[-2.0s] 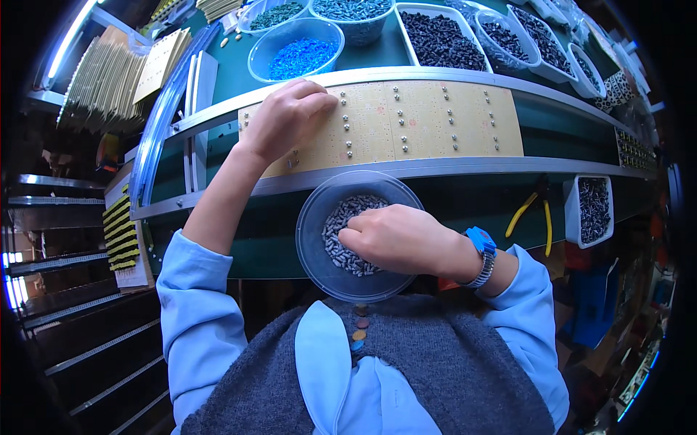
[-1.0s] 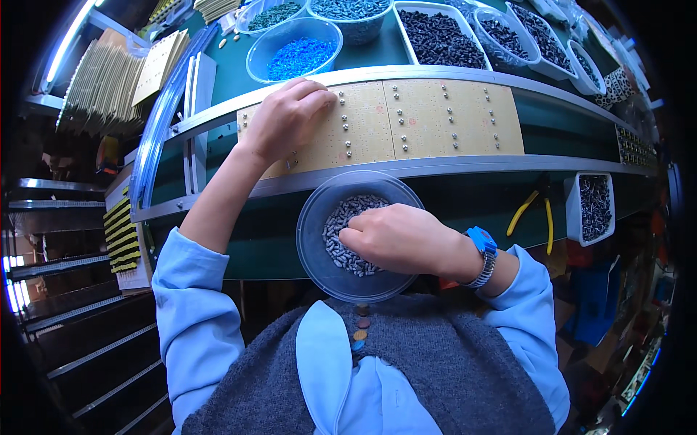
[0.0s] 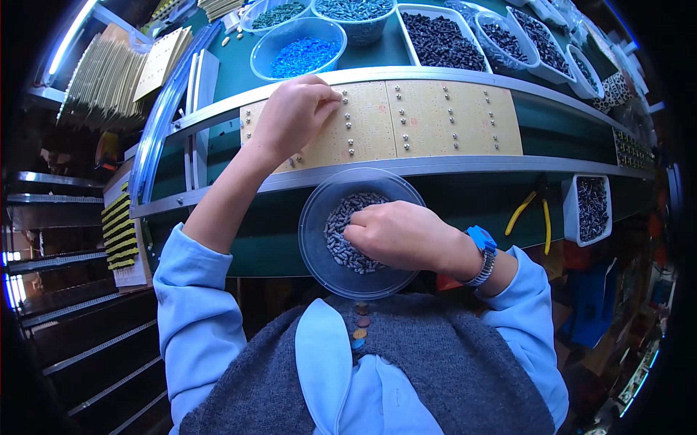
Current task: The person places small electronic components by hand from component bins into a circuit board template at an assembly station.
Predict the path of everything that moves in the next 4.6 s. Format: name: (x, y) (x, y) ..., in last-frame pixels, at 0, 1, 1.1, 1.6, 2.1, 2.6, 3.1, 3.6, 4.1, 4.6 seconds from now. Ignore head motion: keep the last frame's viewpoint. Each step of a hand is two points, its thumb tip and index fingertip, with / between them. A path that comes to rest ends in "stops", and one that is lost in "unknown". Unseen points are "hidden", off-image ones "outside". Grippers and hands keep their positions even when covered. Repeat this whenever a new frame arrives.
left hand: (331, 102)/(336, 98) (361, 241)/(363, 234) (362, 241)/(363, 234) (357, 238)/(357, 233) (362, 232)/(360, 232) (333, 135)/(338, 125) (331, 131)/(332, 124) (333, 127)/(335, 120) (335, 127)/(336, 122) (336, 132)/(336, 122)
right hand: (362, 237)/(362, 235) (402, 91)/(404, 92) (402, 91)/(403, 92) (403, 94)/(402, 93) (403, 96)/(402, 93) (363, 231)/(360, 225) (351, 232)/(351, 229) (352, 233)/(352, 233) (352, 234)/(354, 234) (348, 230)/(338, 227)

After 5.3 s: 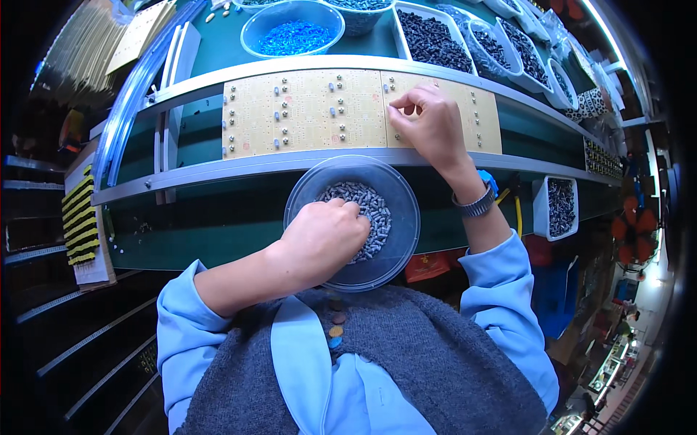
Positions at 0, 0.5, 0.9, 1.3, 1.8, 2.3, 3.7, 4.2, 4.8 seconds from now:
small gray component: hidden hidden (353, 187) (326, 133) (332, 133) stops
left hand: (348, 233)/(349, 227) (350, 232)/(353, 231) (331, 196)/(344, 184) (316, 142)/(320, 136) (321, 142)/(326, 133) (321, 141)/(324, 133) (348, 215)/(349, 206) (340, 225)/(343, 221) (346, 225)/(347, 219)
right hand: (396, 108)/(398, 109) (397, 112)/(397, 107) (395, 112)/(397, 110) (378, 155)/(379, 148) (341, 228)/(336, 227) (341, 228)/(338, 230) (398, 133)/(400, 131) (399, 135)/(402, 137) (400, 140)/(398, 133)

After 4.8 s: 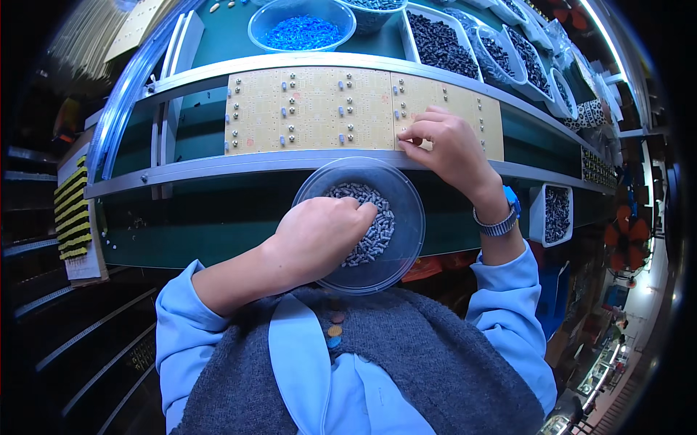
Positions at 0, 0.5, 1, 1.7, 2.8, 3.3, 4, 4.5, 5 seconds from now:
tan circuit board: (451, 107) (446, 117) (409, 112) stops
small gray component: (399, 139) (396, 142) (339, 138) stops
small gray component: hidden (371, 215) (379, 94) (384, 84) (387, 87) stops
small gray component: hidden hidden hidden hidden hidden hidden hidden (382, 217) (383, 107)
left hand: (348, 227)/(350, 220) (353, 221)/(357, 218) (363, 99)/(372, 97) (373, 87)/(374, 84) (375, 90)/(377, 81) (351, 227)/(355, 221) (363, 237)/(359, 230) (364, 221)/(374, 215) (371, 112)/(377, 106)
right hand: (406, 144)/(404, 136) (484, 134)/(501, 121) (439, 153)/(459, 122) (344, 232)/(339, 229) (340, 230)/(340, 230) (446, 96)/(445, 92) (440, 96)/(440, 97) (437, 98)/(437, 90) (336, 233)/(333, 230)

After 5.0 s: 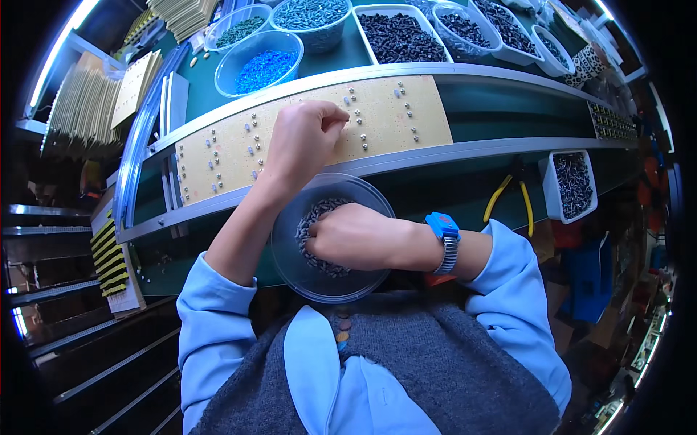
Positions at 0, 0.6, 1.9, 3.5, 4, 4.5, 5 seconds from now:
left hand: (338, 127)/(342, 120) (343, 128)/(346, 123) (338, 137)/(337, 110) (347, 238)/(355, 225) (343, 230)/(350, 220) (277, 201)/(286, 185) (244, 144)/(248, 129)
right hand: (329, 246)/(327, 243) (318, 247)/(319, 243) (315, 243)/(320, 241) (410, 111)/(415, 114) (409, 114)/(412, 113) (325, 176)/(331, 169) (285, 234)/(285, 224)

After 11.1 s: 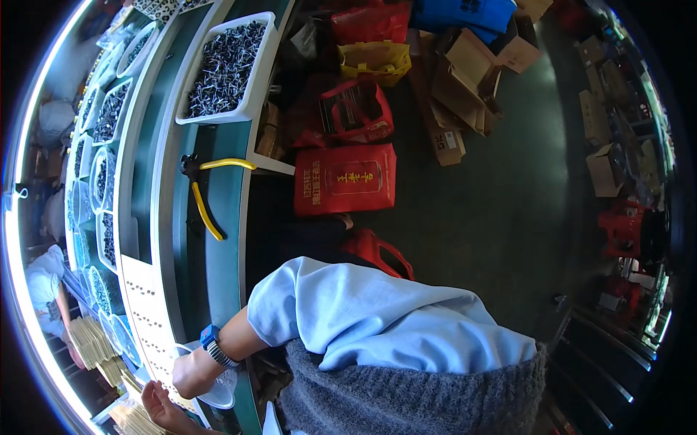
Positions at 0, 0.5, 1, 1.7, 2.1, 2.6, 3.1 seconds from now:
left hand: (153, 384)/(146, 379) (159, 388)/(151, 381) (168, 389)/(162, 384) (188, 382)/(180, 376) (163, 335)/(160, 330) (170, 324)/(167, 319) (171, 329)/(170, 327)

